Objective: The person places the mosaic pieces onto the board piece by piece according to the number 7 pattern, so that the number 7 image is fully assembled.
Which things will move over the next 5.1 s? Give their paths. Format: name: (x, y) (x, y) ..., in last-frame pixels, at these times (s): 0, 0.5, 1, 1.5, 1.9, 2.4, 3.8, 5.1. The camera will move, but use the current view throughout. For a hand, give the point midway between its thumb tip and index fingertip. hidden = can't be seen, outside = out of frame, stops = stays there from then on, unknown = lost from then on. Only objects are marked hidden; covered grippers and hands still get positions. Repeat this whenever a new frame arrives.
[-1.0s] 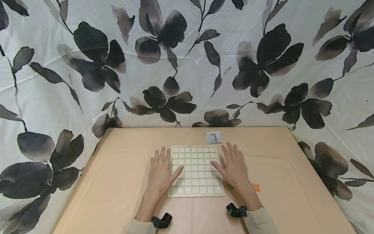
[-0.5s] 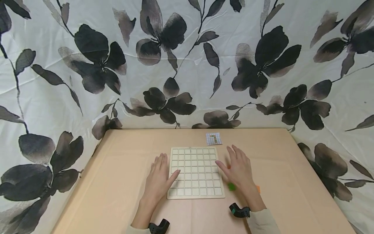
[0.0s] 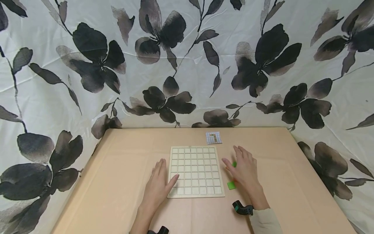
orange square mosaic tile: (240, 155) (240, 155) (240, 155) (240, 155) (239, 155) (240, 155) (230, 153) (207, 152)
right hand: (229, 154) (234, 153) (238, 153) (240, 154) (239, 156) (239, 156) (230, 154) (207, 152)

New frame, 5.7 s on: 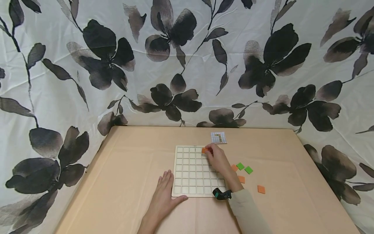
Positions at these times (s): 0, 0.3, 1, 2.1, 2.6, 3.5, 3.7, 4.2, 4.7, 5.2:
orange square mosaic tile: (205, 151) (200, 151) (194, 152) (191, 155) stops
right hand: (204, 150) (200, 151) (193, 152) (190, 154) (190, 154) (193, 154) (194, 154) (198, 158) (202, 159) (206, 160)

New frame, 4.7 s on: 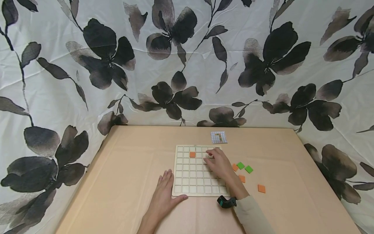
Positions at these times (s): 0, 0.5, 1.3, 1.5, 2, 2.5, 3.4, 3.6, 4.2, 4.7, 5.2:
right hand: (204, 156) (208, 157) (217, 156) (218, 157) (223, 158) (228, 158) (237, 160) (239, 161) (241, 165) stops

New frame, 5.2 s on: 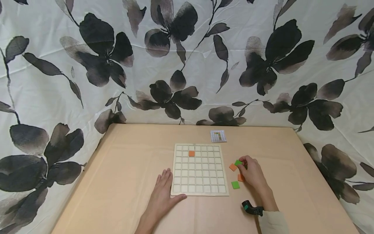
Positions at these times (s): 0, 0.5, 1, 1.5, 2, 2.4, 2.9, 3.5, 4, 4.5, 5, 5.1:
green square mosaic tile: (238, 162) (238, 162) (236, 158) (231, 154) (226, 149) (221, 148) (213, 148) (204, 149) (201, 150) stops
right hand: (239, 165) (239, 163) (236, 159) (232, 155) (227, 150) (222, 148) (213, 148) (205, 149) (201, 150) stops

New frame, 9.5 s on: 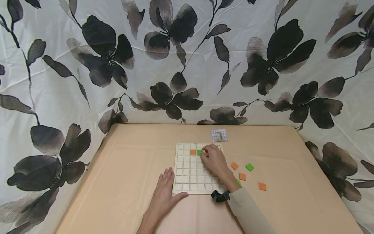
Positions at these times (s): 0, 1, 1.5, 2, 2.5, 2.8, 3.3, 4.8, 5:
orange square mosaic tile: (234, 166) (234, 166) (234, 166) (234, 166) (234, 166) (235, 168) (234, 168) (229, 159) (228, 158)
right hand: (201, 152) (213, 154) (221, 157) (227, 160) (230, 166) (232, 168) (232, 168) (229, 159) (227, 157)

